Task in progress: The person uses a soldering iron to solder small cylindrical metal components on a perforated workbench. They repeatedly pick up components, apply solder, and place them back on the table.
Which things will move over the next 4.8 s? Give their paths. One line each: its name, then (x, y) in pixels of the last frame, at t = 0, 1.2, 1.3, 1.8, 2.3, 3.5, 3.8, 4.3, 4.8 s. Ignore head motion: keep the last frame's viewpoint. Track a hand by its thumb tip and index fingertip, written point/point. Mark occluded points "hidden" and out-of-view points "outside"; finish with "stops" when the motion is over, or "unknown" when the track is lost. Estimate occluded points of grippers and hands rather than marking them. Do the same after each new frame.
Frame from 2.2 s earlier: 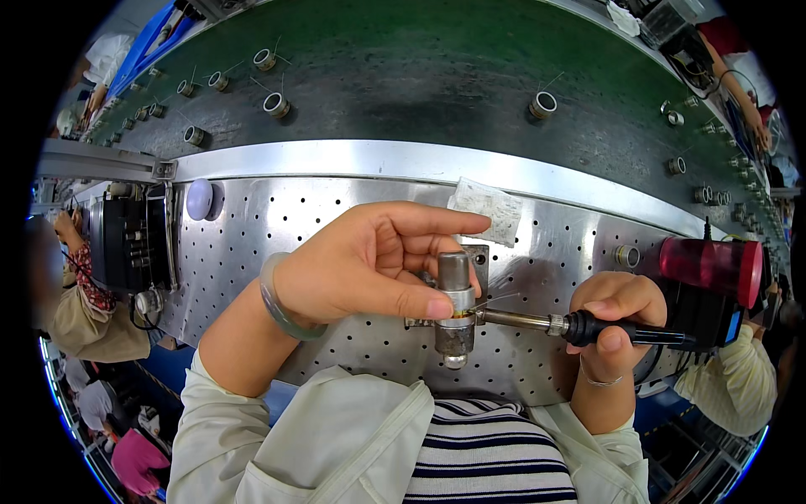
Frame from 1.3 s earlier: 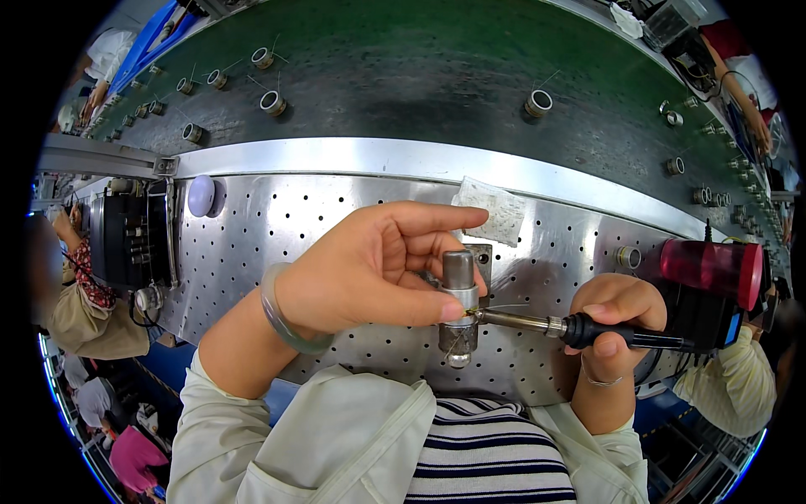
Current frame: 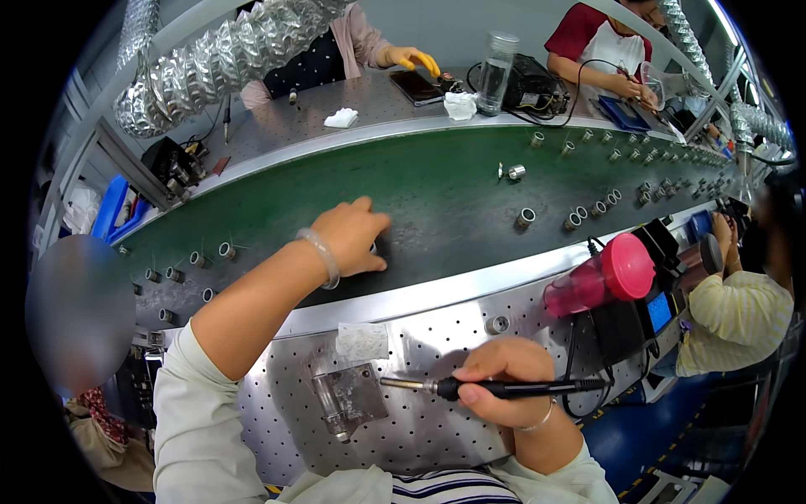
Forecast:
black-handled soldering iron: (472, 389) (492, 395) (481, 381) (446, 372) (432, 396) (417, 400) (420, 401) (419, 404) (433, 393)
metal ring with wire leads: (374, 247) (311, 288) stops
metal ring with wire leads: (524, 218) (412, 273) (331, 321) (305, 354) (319, 405) stops
left hand: (380, 261)/(382, 234) (402, 284)/(394, 267) (320, 329)/(321, 309) (312, 354)/(319, 343) (317, 409)/(353, 354) (331, 417)/(325, 401) (331, 418)/(327, 402) (329, 403)/(348, 346) (322, 407)/(346, 342)
right hand: (458, 390)/(468, 376) (447, 391)/(459, 379) (439, 379)/(450, 372) (451, 361)/(455, 360) (442, 388)/(445, 379) (427, 405)/(430, 382) (428, 404)/(431, 382) (425, 410)/(429, 386) (444, 391)/(446, 373)

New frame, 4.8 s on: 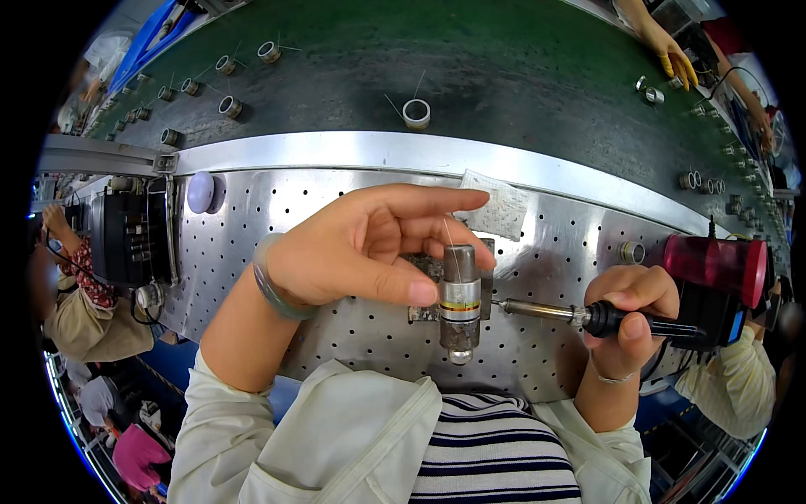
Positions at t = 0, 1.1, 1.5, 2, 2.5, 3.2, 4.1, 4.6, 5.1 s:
black-handled soldering iron: (601, 319) (590, 323) (589, 325) (592, 327) (621, 314) (621, 299) (621, 334) (610, 291) (606, 285)
metal ring with wire leads: (460, 299) (467, 298) (474, 299) (478, 299) (484, 299) hidden (280, 36) stops
metal ring with wire leads: (654, 96) (654, 96) (654, 96) (654, 96) (654, 96) (654, 96) (512, 39) (391, 29) (360, 37)
left hand: (440, 303)/(485, 202) (458, 313)/(485, 205) (465, 312)/(489, 204) (471, 310)/(493, 205) (478, 305)/(503, 209) (376, 31)/outside (519, 62)/(532, 60) (397, 41)/(397, 20) (375, 57)/(377, 27)
right hand: (627, 325)/(622, 297) (606, 337)/(609, 303) (605, 339)/(610, 303) (600, 340)/(615, 307) (644, 313)/(637, 293) (616, 295)/(617, 284) (601, 323)/(625, 311) (592, 282)/(601, 278) (597, 273)/(605, 273)

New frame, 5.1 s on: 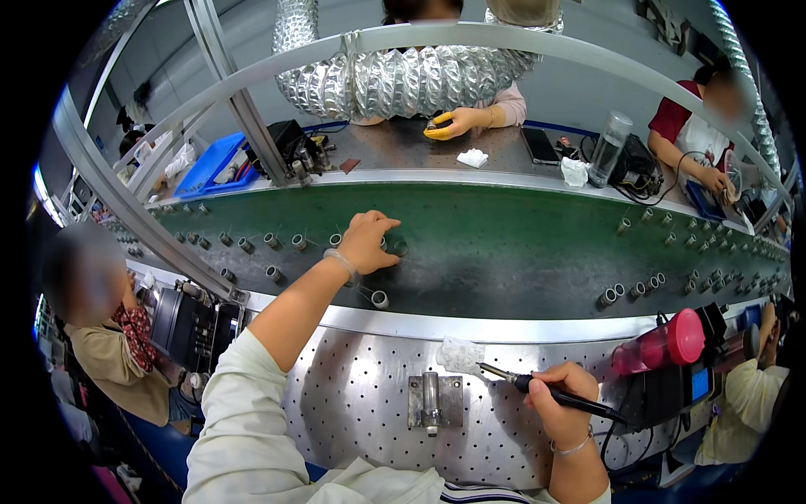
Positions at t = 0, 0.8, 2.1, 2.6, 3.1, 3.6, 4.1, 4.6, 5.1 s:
black-handled soldering iron: (539, 389) (542, 389) (530, 410) (525, 421) (533, 417) (534, 392) (530, 392) (522, 405) (517, 404)
metal ring with wire leads: (382, 242) (358, 243) stops
metal ring with wire leads: (607, 297) (607, 297) (602, 296) (478, 290) (446, 323) (425, 360) (430, 377) (433, 397) (430, 395)
metal ring with wire leads: (618, 291) (618, 291) (607, 289) (484, 291) (455, 292) stops
left hand: (392, 255)/(393, 232) (377, 211)/(375, 210) (599, 305)/(605, 277) (488, 306)/(497, 290) (435, 332)/(440, 301) (417, 361)/(438, 347) (421, 385)/(451, 360) (427, 397)/(452, 357) (429, 398)/(452, 373)
right hand: (530, 383)/(537, 382) (533, 384)/(541, 381) (512, 396)/(525, 388) (508, 407)/(523, 402) (509, 407)/(525, 398) (535, 389)/(542, 384) (544, 386)/(542, 382) (532, 402)/(535, 392) (528, 404)/(530, 393)

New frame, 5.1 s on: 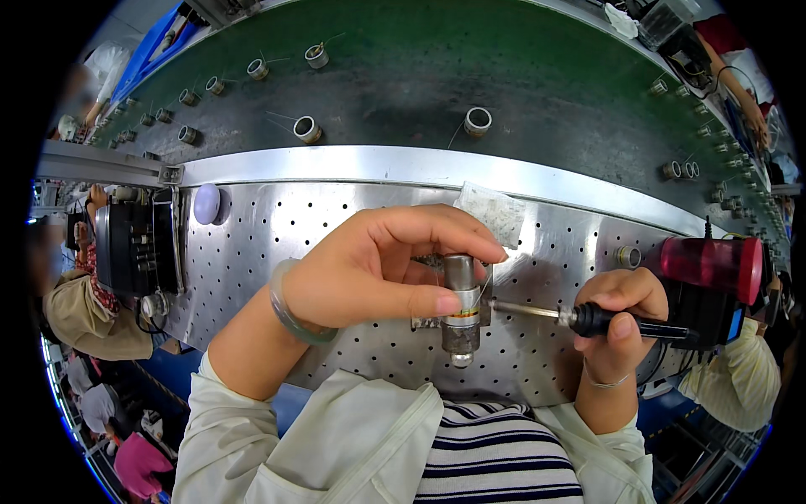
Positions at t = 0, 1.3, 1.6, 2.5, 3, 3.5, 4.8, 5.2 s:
left hand: (455, 305)/(492, 258) (445, 325)/(445, 309) (448, 316)/(476, 268) (445, 309)/(486, 209) (449, 312)/(487, 222) (459, 317)/(490, 224) (461, 313)/(485, 220) (455, 314)/(492, 223)
right hand: (611, 325)/(606, 302) (598, 345)/(601, 307) (596, 342)/(601, 307) (620, 322)/(614, 299) (604, 325)/(603, 300) (597, 333)/(598, 305) (590, 338)/(599, 309) (621, 318)/(618, 296)

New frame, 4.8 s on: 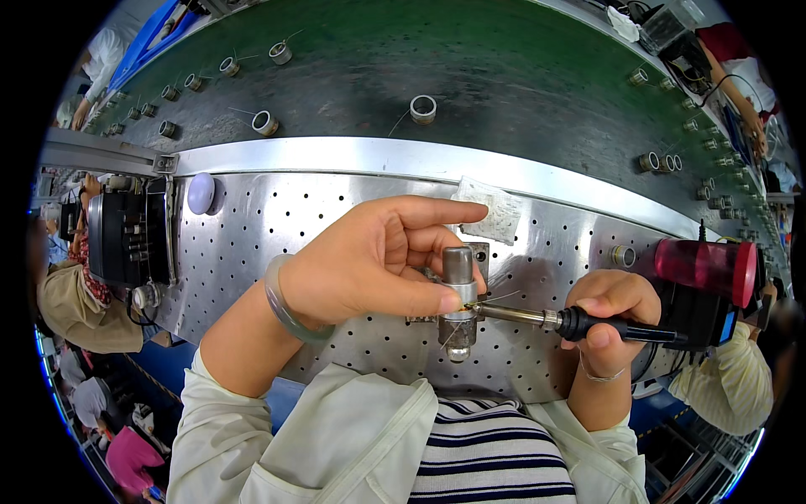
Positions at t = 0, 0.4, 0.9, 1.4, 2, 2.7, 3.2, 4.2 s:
black-handled soldering iron: (576, 324) (598, 315) (614, 293) (599, 309) (616, 322) (586, 325) (573, 324) (572, 323)
metal ring with wire leads: (460, 300) (463, 299) (351, 39) (318, 49) stops
metal ring with wire leads: (649, 161) (649, 161) (649, 161) (649, 161) (547, 146) (453, 301) stops
left hand: (457, 307)/(482, 215) (450, 307)/(489, 218) (360, 52)/(355, 30) (604, 140)/(618, 112) (535, 157)/(535, 141) (448, 298)/(477, 254) (444, 315)/(450, 299) (447, 309)/(494, 243)
right hand: (585, 334)/(594, 306) (615, 316)/(613, 295) (637, 292)/(624, 279) (581, 301)/(594, 292) (599, 311)/(610, 300) (601, 318)/(599, 308) (584, 327)/(589, 305) (580, 333)/(590, 308)

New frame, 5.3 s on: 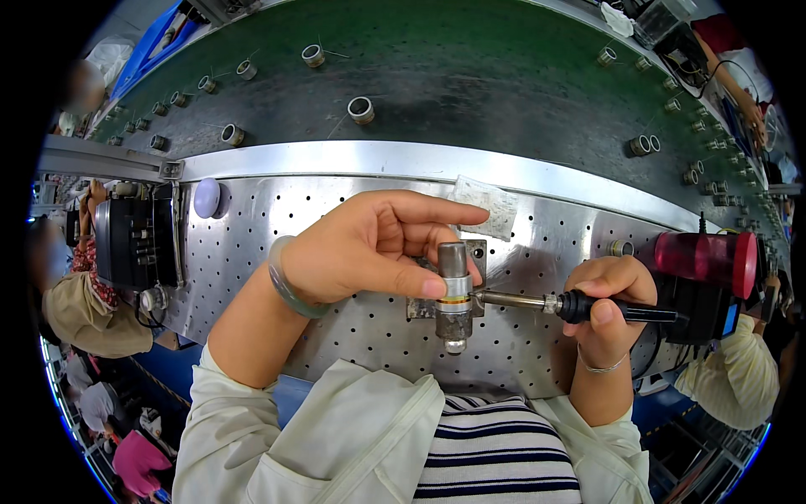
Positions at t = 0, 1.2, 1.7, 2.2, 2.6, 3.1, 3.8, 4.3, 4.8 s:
black-handled soldering iron: (577, 306) (573, 315) (572, 316) (587, 309) (606, 287) (599, 283) (601, 293) (602, 296) (592, 274)
metal ring with wire leads: (455, 294) (460, 293) (461, 293) (462, 291) (450, 190) (367, 47) (349, 51) stops
metal ring with wire leads: (639, 145) (639, 145) (639, 145) (639, 145) (639, 145) (639, 145) (600, 127) (436, 209) (447, 267)
left hand: (441, 296)/(478, 217) (453, 304)/(485, 215) (454, 301)/(484, 211) (457, 302)/(486, 210) (444, 195)/(464, 126) (381, 55)/(373, 25) (606, 143)/(605, 117) (434, 221)/(453, 195) (442, 263)/(476, 167)
right hand: (591, 311)/(591, 288) (578, 329)/(589, 300) (580, 327)/(592, 301) (603, 311)/(603, 292) (631, 282)/(619, 275) (619, 275)/(609, 274) (586, 281)/(587, 279) (604, 287)/(604, 285) (605, 263)/(600, 265)

